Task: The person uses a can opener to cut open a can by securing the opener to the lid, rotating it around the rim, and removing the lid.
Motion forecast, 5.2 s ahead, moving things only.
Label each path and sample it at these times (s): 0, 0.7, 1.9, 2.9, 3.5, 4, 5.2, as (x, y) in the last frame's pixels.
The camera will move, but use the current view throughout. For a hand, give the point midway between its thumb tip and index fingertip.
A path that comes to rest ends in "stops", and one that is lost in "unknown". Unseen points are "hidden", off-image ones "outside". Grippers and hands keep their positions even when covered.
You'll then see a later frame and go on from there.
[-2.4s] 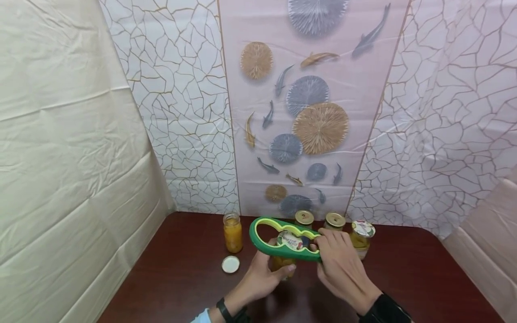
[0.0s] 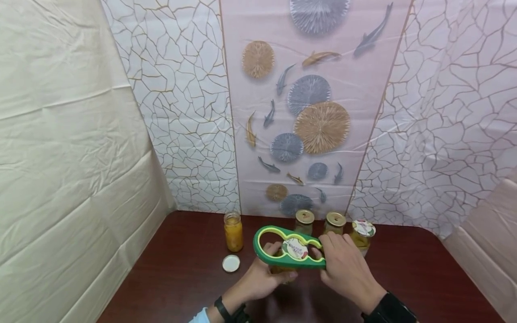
green and yellow jar opener: (293, 249) (299, 260) (310, 256) (312, 257) (312, 258) (312, 260) (311, 264)
small glass jar of yellow fruit: (284, 266) (296, 285) (280, 280) (270, 259) (268, 256) (267, 255) (269, 238)
white lid with colorful print: (295, 249) (301, 259) (312, 256) (313, 258) (312, 259) (313, 260) (312, 265)
left hand: (298, 255) (303, 267) (287, 268) (280, 252) (278, 249) (273, 247) (272, 234)
right hand: (323, 249) (328, 253) (337, 251) (335, 251) (334, 251) (336, 255) (340, 264)

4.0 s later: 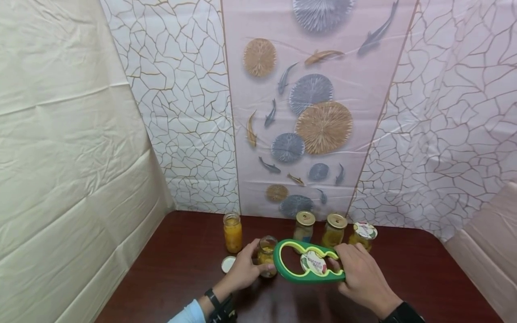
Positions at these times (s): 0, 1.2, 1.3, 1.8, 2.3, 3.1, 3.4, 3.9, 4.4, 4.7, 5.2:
green and yellow jar opener: (313, 263) (311, 266) (312, 267) (312, 266) (312, 266) (315, 266) (317, 266) (315, 265) (314, 266) (312, 266) (301, 271)
small glass jar of yellow fruit: (267, 257) (269, 240) (270, 239) (270, 234) stops
white lid with colorful print: (314, 263) (313, 267) (313, 267) (313, 267) (313, 266) (316, 266) (317, 266) (315, 265) (315, 266) (314, 267) (304, 271)
left hand: (273, 249) (273, 235) (273, 234) (275, 230) (277, 228) (277, 227) (274, 235) (274, 261) (278, 264) (287, 265) (308, 262)
right hand: (338, 258) (341, 267) stops

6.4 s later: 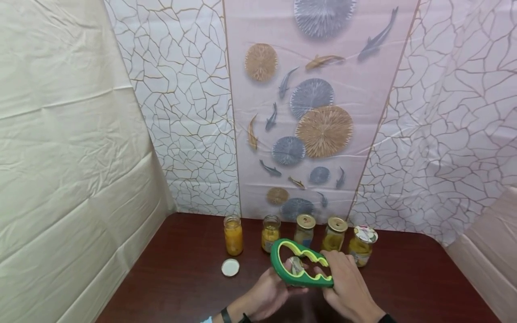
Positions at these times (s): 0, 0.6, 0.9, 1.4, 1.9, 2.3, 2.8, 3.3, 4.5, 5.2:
green and yellow jar opener: (305, 266) (312, 259) (311, 260) (313, 261) (311, 259) (304, 266) (307, 267) (309, 268) (327, 255) (328, 258)
white lid with colorful print: (297, 267) (273, 270) (271, 273) (270, 284) (271, 276) (272, 268) (271, 266) (272, 266) (267, 264) (267, 264)
left hand: (303, 257) (284, 267) (283, 271) (277, 288) (276, 282) (276, 273) (278, 268) (279, 267) (275, 282) (277, 283)
right hand: (322, 263) (326, 260) (326, 260) (326, 261) (325, 260) (320, 265) (323, 266) (335, 272) (356, 276) (356, 278)

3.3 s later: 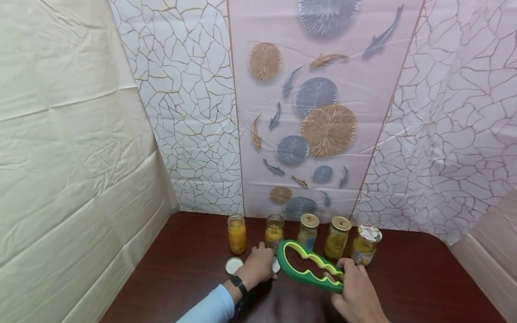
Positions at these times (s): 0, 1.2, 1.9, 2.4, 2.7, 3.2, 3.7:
green and yellow jar opener: (313, 267) (331, 254) (332, 257) (333, 258) (331, 256) (333, 253) (335, 251)
left hand: (283, 266) (279, 280) (281, 282) (285, 285) (292, 273) (309, 243) (315, 234)
right hand: (339, 272) (360, 275) (360, 277) (360, 280) (359, 277) (362, 274) (365, 274)

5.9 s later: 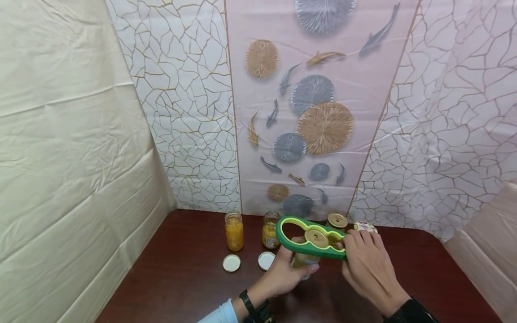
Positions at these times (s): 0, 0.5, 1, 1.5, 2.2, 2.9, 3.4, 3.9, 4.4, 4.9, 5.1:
green and yellow jar opener: (315, 240) (313, 243) (311, 246) (312, 248) (315, 258) (317, 257) (327, 249) (320, 251) (314, 252) (317, 251) (319, 250)
glass jar with pale contents and blue label: (305, 262) (304, 264) (301, 265) (299, 269) (304, 282) (305, 282) (304, 250) (302, 235) (303, 230) stops
gold metal lid: (317, 238) (315, 243) (312, 245) (313, 250) (317, 257) (318, 256) (329, 250) (321, 252) (315, 253) (319, 251) (320, 250)
left hand: (319, 249) (317, 252) (314, 255) (312, 258) (314, 267) (312, 267) (312, 245) (312, 235) (306, 228) stops
right hand: (350, 247) (351, 253) (350, 257) (348, 260) (348, 258) (349, 260) (361, 261) (350, 260) (344, 262) (347, 261) (348, 260)

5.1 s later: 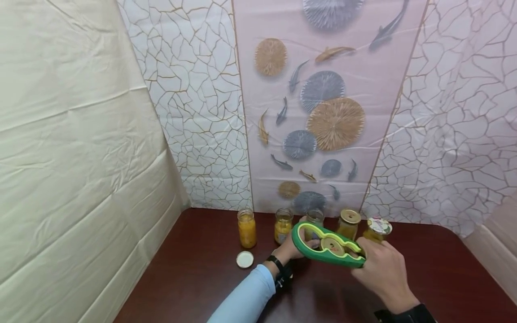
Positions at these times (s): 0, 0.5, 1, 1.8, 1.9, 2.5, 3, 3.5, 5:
green and yellow jar opener: (331, 247) (331, 247) (332, 246) (325, 251) (325, 251) (325, 253) (332, 251) (364, 247) (367, 254)
gold metal lid: (333, 247) (332, 247) (333, 246) (326, 251) (327, 251) (326, 253) (322, 253) (307, 250) (308, 286)
left hand: (319, 228) (325, 238) (323, 239) (333, 241) (333, 241) (335, 242) (328, 243) (314, 240) (316, 290)
right hand: (361, 256) (361, 258) (363, 258) (359, 261) (359, 260) (358, 258) (361, 255) (390, 254) (394, 263)

